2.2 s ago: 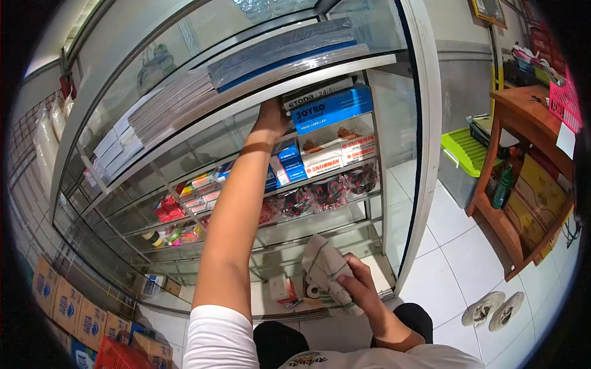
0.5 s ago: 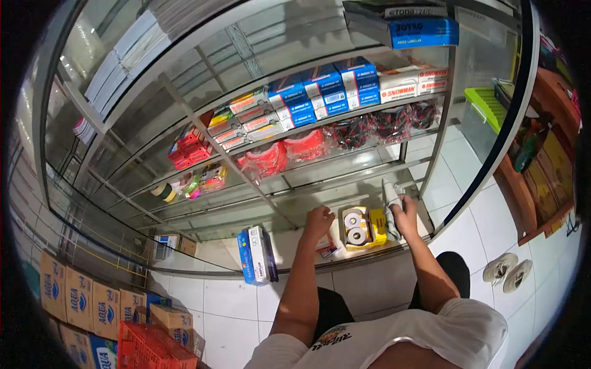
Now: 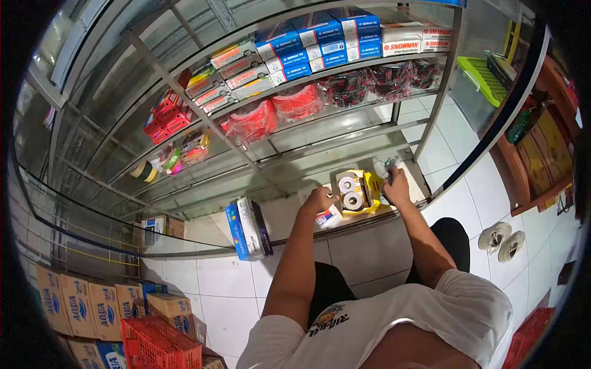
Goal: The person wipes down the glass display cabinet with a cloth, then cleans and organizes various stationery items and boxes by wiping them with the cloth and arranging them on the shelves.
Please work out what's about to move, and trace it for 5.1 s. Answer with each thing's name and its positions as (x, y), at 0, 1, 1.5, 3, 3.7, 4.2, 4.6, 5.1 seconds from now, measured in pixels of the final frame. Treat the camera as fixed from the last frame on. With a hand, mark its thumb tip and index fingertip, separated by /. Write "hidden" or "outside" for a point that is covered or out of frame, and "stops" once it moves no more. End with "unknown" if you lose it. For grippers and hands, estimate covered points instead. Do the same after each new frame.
white cloth with green stripes: (383, 170) (388, 176) (407, 161) (395, 197) (447, 164) (431, 166) (390, 189) (382, 191)
yellow Kenko box: (372, 189) (376, 185) (390, 175) (341, 111) outside outside outside hidden
left hand: (334, 200)/(329, 198) (358, 201)/(354, 194) (396, 200)/(381, 155) (354, 156)/(310, 120) outside (408, 118)/(396, 109) (367, 170)/(368, 165) (361, 195)/(365, 185)
right hand: (381, 182)/(385, 172) (378, 192)/(392, 177) (408, 180)/(406, 156) (411, 205)/(399, 183) (455, 177)/(447, 150) (444, 170)/(433, 153) (405, 174)/(404, 155) (406, 167)/(404, 151)

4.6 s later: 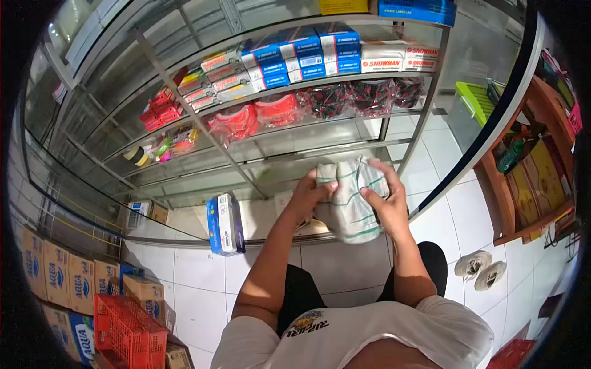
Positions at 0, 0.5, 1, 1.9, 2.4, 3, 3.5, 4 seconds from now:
white cloth with green stripes: (351, 200) (346, 202) (344, 211) (342, 212) (334, 193) (341, 189) (354, 204) (353, 196)
left hand: (330, 179)/(334, 175) (325, 204)/(332, 195) (341, 201)/(343, 183) (331, 191)/(338, 183) (291, 177)/(291, 167) (309, 189)/(309, 172) (361, 207)/(362, 197) (292, 200)/(274, 193)
right hand: (368, 187)/(367, 168) (371, 181)/(372, 166) (351, 201)/(346, 194) (343, 202)/(345, 184) (360, 187)/(357, 187) (377, 178)/(376, 172) (358, 186)/(359, 183) (364, 180)/(369, 177)

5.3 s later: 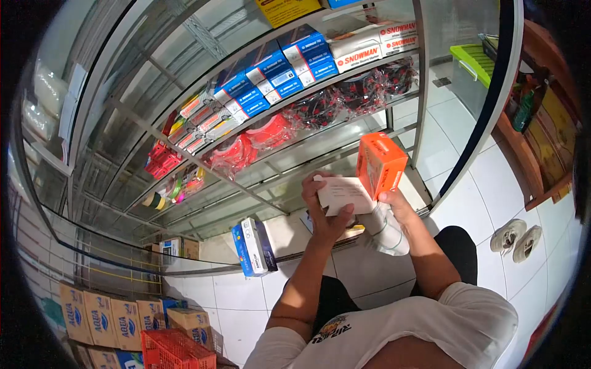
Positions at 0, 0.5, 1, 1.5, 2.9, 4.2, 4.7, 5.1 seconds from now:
white cloth with green stripes: (386, 231) (389, 236) (386, 233) (379, 229) hidden (406, 216) stops
orange Index box: (380, 165) (380, 169) (379, 167) (371, 167) (366, 228) (215, 38) (238, 18) (245, 21)
small white box: (345, 196) (350, 202) (356, 200) (324, 179) (360, 202) hidden (243, 36) (251, 36)
left hand: (353, 205)/(323, 181) (349, 223)/(339, 188) (346, 200)/(345, 168) (314, 183)/(311, 173) (361, 248)/(351, 194) (188, 45)/(208, 38) (216, 11)/(232, 20) (217, 7)/(227, 17)
right hand: (379, 198)/(369, 175) (372, 206)/(365, 184) (372, 205)/(365, 182) (370, 198)/(377, 174) (376, 218)/(363, 190) (428, 167)/(420, 174) (427, 169)/(420, 173) (423, 168)/(416, 171)

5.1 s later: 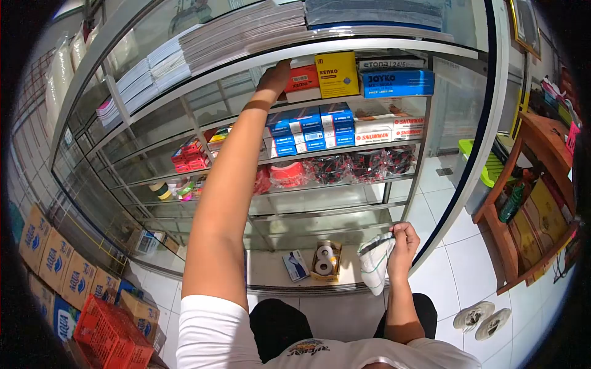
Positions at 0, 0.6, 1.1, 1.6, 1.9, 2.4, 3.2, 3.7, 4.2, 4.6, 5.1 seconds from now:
white cloth with green stripes: (374, 262) (363, 263) (367, 265) (369, 264) (368, 262) (365, 263) (328, 270) (354, 257) (341, 282) (347, 256) (380, 249)
orange Index box: (301, 79) (301, 79) (289, 73) (290, 71) (300, 80) stops
open yellow box of tape rolls: (325, 260) (325, 260) (325, 260) (325, 260) (325, 260) (325, 260) (325, 260) (325, 260) (320, 259) (325, 238) (351, 265)
left hand: (288, 62)/(291, 71) (286, 67)/(286, 80) (282, 58)/(275, 67) (299, 78)/(274, 54) (302, 84)/(287, 57) (298, 88)/(274, 67) (319, 256)/(318, 246) (291, 244)/(292, 242) (308, 258)/(303, 262) (316, 247)/(316, 249) (322, 269)/(331, 259)
right hand: (398, 230)/(392, 231) (385, 233)/(379, 233) (390, 232)/(384, 234) (391, 231)/(384, 232) (390, 230)/(383, 231) (386, 230)/(379, 231) (328, 253)/(331, 250) (365, 245)/(364, 238) (338, 267)/(344, 268) (352, 236)/(354, 232) (378, 237)/(379, 227)

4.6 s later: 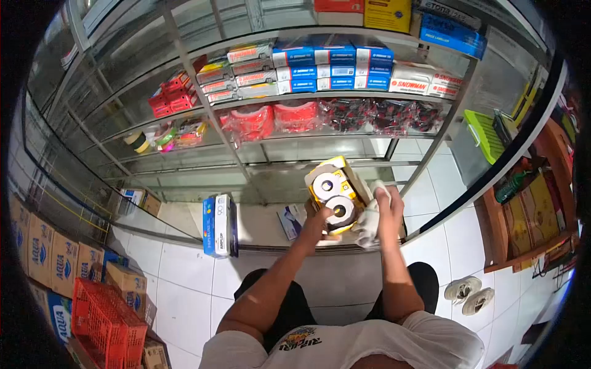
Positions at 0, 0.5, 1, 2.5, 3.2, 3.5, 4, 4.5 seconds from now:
white cloth with green stripes: (369, 221) (415, 219) hidden (348, 246) (371, 232) (387, 219) (380, 217) (388, 217)
open yellow box of tape rolls: (334, 195) (370, 231) (361, 214) (221, 17) (207, 30) stops
small flat blue and white box: (290, 221) (290, 221) (290, 221) (290, 221) (290, 221) (290, 221) (307, 231) (373, 201)
left hand: (331, 208)/(327, 208) (347, 240)/(352, 225) (337, 237)/(332, 205) (238, 17)/outside (228, 24)/(191, 13) (293, 179)/(268, 176) (315, 223)/(304, 225) (365, 213)/(368, 194)
right hand: (378, 199)/(378, 193) (414, 205)/(415, 192) (390, 207)/(368, 202) (347, 228)/(342, 222) (374, 209)/(371, 202) (394, 191)/(386, 194) (389, 191)/(379, 195) (392, 196)/(396, 188)

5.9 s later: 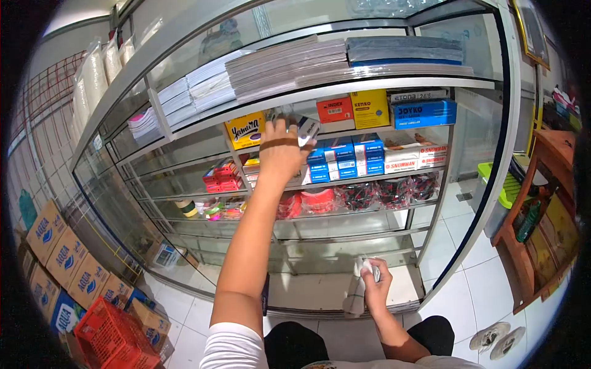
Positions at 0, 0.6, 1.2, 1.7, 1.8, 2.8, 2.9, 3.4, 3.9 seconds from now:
white cloth with green stripes: (357, 288) (378, 279) (380, 280) (375, 282) (369, 284) (361, 286) (358, 284) (409, 262) (349, 334)
small flat blue and white box: (300, 129) (297, 131) (292, 132) (286, 134) stops
white and navy Amplop box: (265, 293) (265, 293) (265, 293) (265, 293) (256, 286) (265, 291) (269, 288) (350, 292) (331, 288)
left hand: (310, 144)/(293, 135) (294, 149)/(299, 130) (297, 139)/(300, 120) (245, 297)/(233, 296) (248, 305)/(233, 304) (257, 291)/(250, 293) (257, 292)/(254, 296) (313, 309)/(311, 299) (253, 296)/(265, 278)
right hand: (366, 273)/(367, 263) (386, 265)/(387, 258) (390, 262)/(391, 254) (381, 264)/(380, 259) (374, 267)/(372, 262) (365, 270)/(364, 265) (363, 269)/(364, 263) (408, 248)/(408, 239) (330, 299)/(323, 296)

